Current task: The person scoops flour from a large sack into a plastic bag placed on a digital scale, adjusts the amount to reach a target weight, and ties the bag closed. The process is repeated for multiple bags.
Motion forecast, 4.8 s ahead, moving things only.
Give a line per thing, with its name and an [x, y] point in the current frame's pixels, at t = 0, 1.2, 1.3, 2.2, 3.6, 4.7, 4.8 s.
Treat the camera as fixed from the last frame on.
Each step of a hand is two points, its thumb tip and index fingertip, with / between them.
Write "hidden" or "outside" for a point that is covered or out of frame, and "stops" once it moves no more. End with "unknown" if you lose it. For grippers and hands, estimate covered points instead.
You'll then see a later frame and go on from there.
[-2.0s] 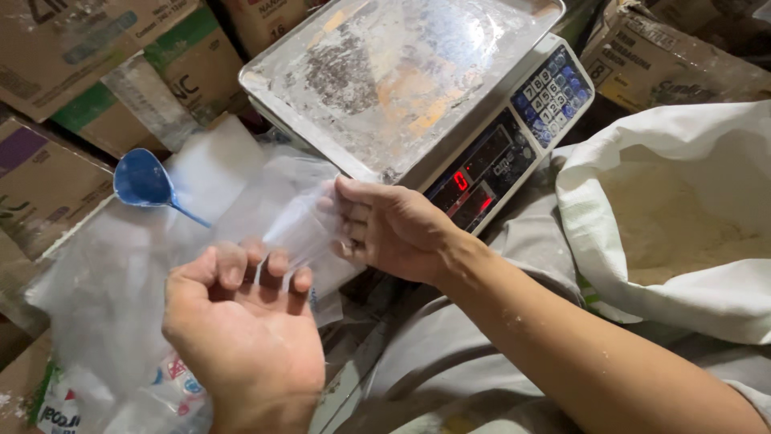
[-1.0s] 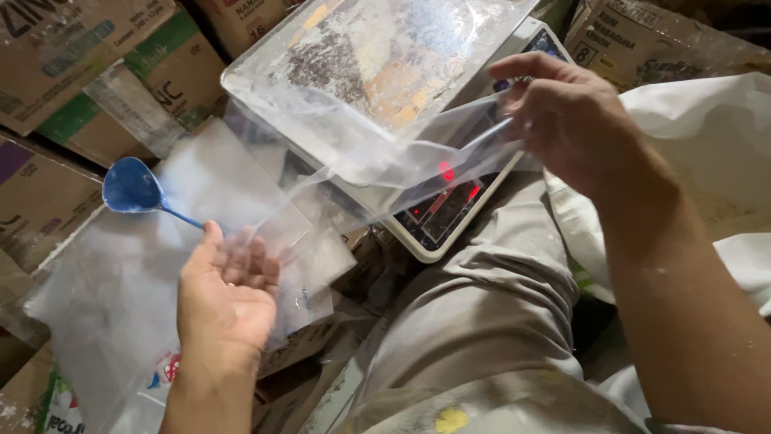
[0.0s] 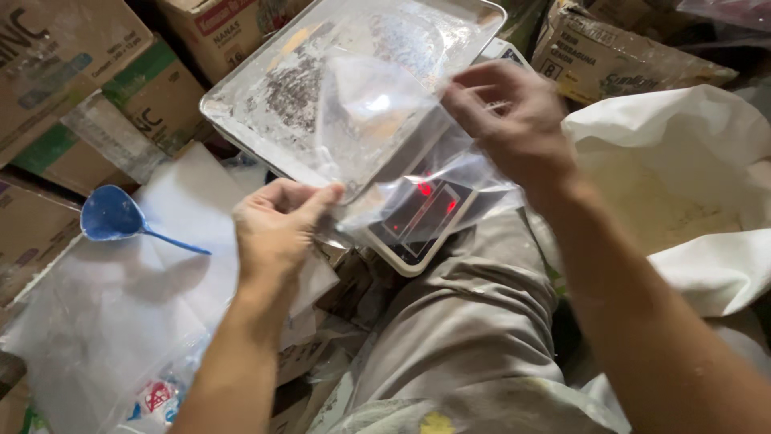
clear plastic bag: [404, 163] [527, 174] [535, 176] [615, 218] [684, 231] [719, 232] [724, 226]
left hand: [334, 188]/[326, 196] [464, 236]/[412, 212] [473, 240]/[422, 198] [585, 194]/[556, 188] [624, 158]/[645, 187] [668, 112]/[666, 148] [680, 149]/[670, 176]
right hand: [452, 103]/[463, 85] [427, 187]/[432, 193] [424, 186]/[442, 182] [632, 213]/[610, 213] outside/[732, 192] outside outside

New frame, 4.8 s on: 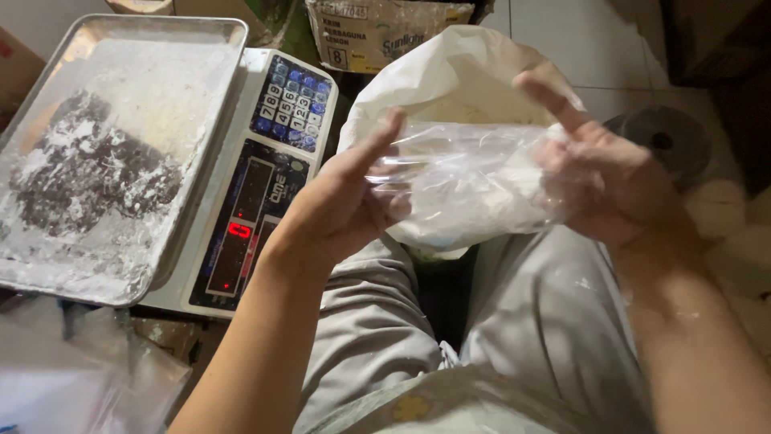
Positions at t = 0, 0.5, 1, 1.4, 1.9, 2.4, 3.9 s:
clear plastic bag: [464, 181] [418, 165] [395, 138] [309, 89] [314, 80] [325, 73] [331, 83]
left hand: [398, 131]/[415, 151] [361, 161]/[351, 137] [333, 149]/[345, 114] [260, 126]/[257, 77] [272, 118]/[272, 83] [281, 121]/[281, 93] [279, 134]/[285, 105]
right hand: [569, 150]/[522, 86] [467, 160]/[458, 155] [449, 152]/[446, 88] [402, 180]/[404, 198] [435, 181]/[455, 139] [443, 184]/[467, 133] [415, 175]/[399, 141]

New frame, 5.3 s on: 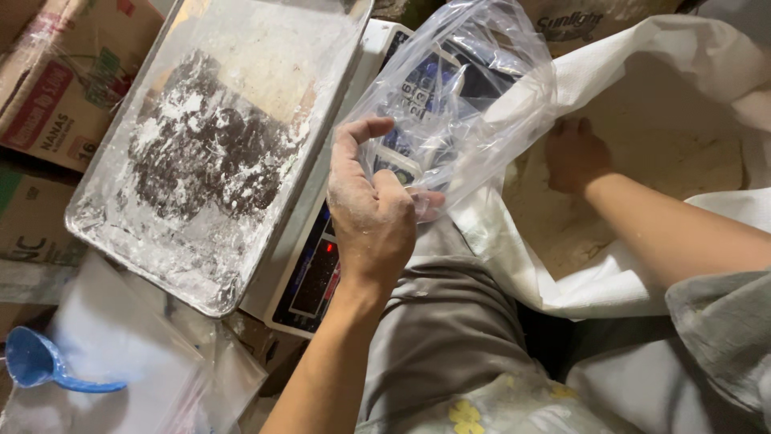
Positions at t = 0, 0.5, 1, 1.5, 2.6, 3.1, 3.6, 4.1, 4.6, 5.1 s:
clear plastic bag: [455, 106] [454, 110] [453, 112] [467, 128] [410, 142] [485, 196] [525, 228] [500, 235] [445, 247] [430, 262]
translucent plastic scoop cup: hidden hidden [551, 223] [572, 231] [617, 180] [674, 138] [679, 151] [568, 149] [462, 233] [427, 219]
left hand: [384, 179]/[390, 122] [380, 181]/[388, 124] [383, 184]/[387, 124] [389, 200]/[387, 125] [382, 150]/[373, 67] [485, 162]/[481, 154] [596, 165]/[595, 147] [548, 185]/[557, 149] [395, 226]/[431, 148] [359, 252]/[391, 174]
right hand: [552, 182]/[563, 132] [555, 208]/[557, 172] [562, 218]/[553, 192] [587, 221]/[573, 194] [684, 160]/[689, 148] outside [748, 113]/outside [546, 167]/[622, 78] [460, 196]/[423, 153] [507, 203]/[509, 175]

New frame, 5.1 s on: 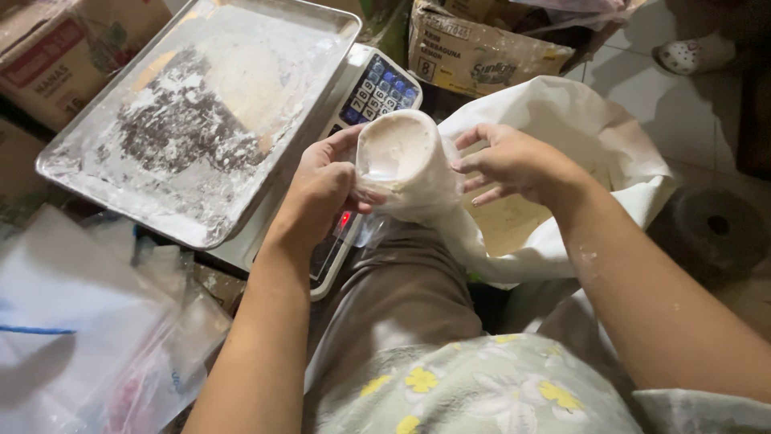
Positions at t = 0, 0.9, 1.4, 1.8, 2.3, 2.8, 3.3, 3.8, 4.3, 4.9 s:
clear plastic bag: [404, 199] [389, 200] [396, 202] [391, 201] [389, 201] [380, 210] [375, 220] [364, 224] [365, 218] [363, 214]
translucent plastic scoop cup: [404, 163] [385, 161] [391, 164] [389, 163] [389, 163] [372, 173] [356, 190] [342, 177] [342, 143] [336, 125]
left hand: [350, 184]/[377, 130] [321, 176]/[352, 122] [325, 183]/[351, 128] [320, 187]/[343, 134] [323, 188]/[345, 135] [327, 187]/[357, 134] [327, 191]/[359, 143] [300, 189]/[329, 127] [297, 185]/[329, 138] [292, 185]/[322, 138]
right hand: [458, 165]/[458, 151] [434, 149]/[428, 115] [461, 130]/[401, 127] [487, 176]/[401, 149] [462, 168]/[430, 155] [383, 190]/[363, 128] [356, 232]/[344, 128] [322, 219]/[314, 129] [333, 164]/[307, 64] [317, 144]/[297, 33]

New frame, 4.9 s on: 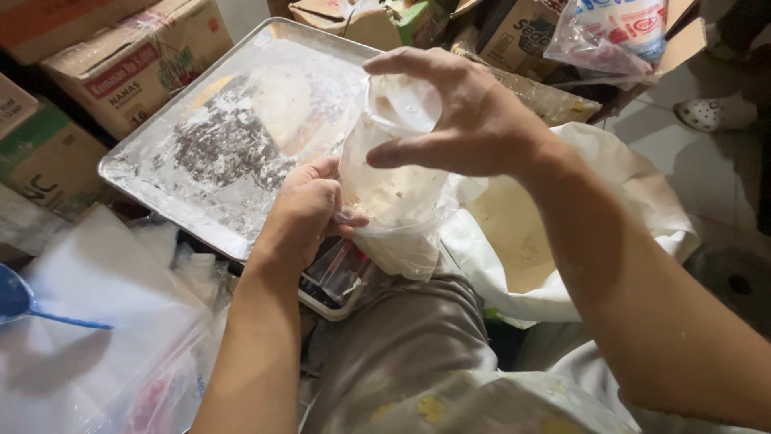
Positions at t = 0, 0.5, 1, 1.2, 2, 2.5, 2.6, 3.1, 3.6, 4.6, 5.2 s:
clear plastic bag: [398, 235] [390, 230] [389, 229] [386, 226] [386, 222] [384, 221] [386, 220] [387, 214] stops
translucent plastic scoop cup: [393, 151] [430, 114] [420, 105] [429, 90] [444, 89] [466, 102] [473, 102] [581, 121] [558, 208] hidden hidden
left hand: [336, 201]/[367, 161] [329, 206]/[347, 151] [322, 187]/[345, 123] [317, 182]/[327, 124] [317, 183]/[326, 128] [318, 185]/[326, 129] [319, 186]/[326, 129] [320, 188]/[329, 133] [323, 189]/[332, 132] [318, 187]/[327, 136] [318, 189]/[329, 140]
right hand: [375, 166]/[369, 68] [437, 102]/[447, 3] [441, 118]/outside [460, 100]/outside [480, 99]/outside [520, 85]/[508, 8] [535, 80]/[519, 9] [624, 105]/[615, 54] [565, 235]/[555, 172] [576, 217]/[555, 199] [571, 216]/[553, 207]

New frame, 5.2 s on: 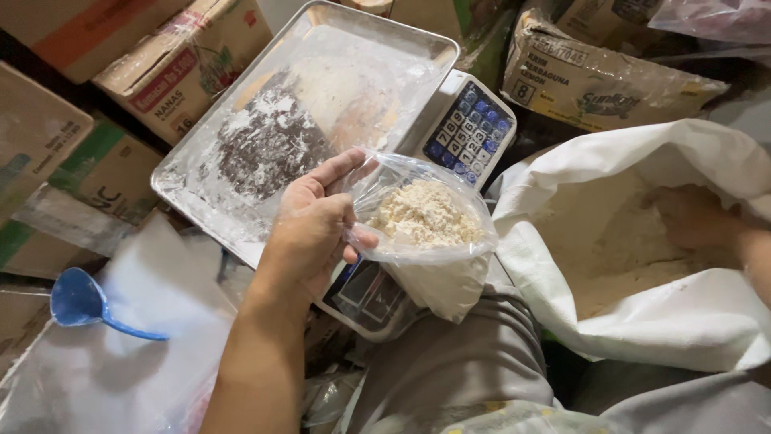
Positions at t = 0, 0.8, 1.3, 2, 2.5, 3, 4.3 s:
left hand: [348, 218]/[362, 155] [351, 215]/[362, 157] [351, 218]/[363, 158] [349, 222]/[360, 161] [352, 220]/[362, 159] [352, 223]/[368, 162] [353, 232]/[386, 180]
right hand: [665, 216]/[641, 203] [621, 236]/[672, 185] [634, 242]/[677, 175] [578, 264]/[593, 241] [565, 258]/[571, 240] [605, 226]/[640, 177] [610, 264]/[588, 237]

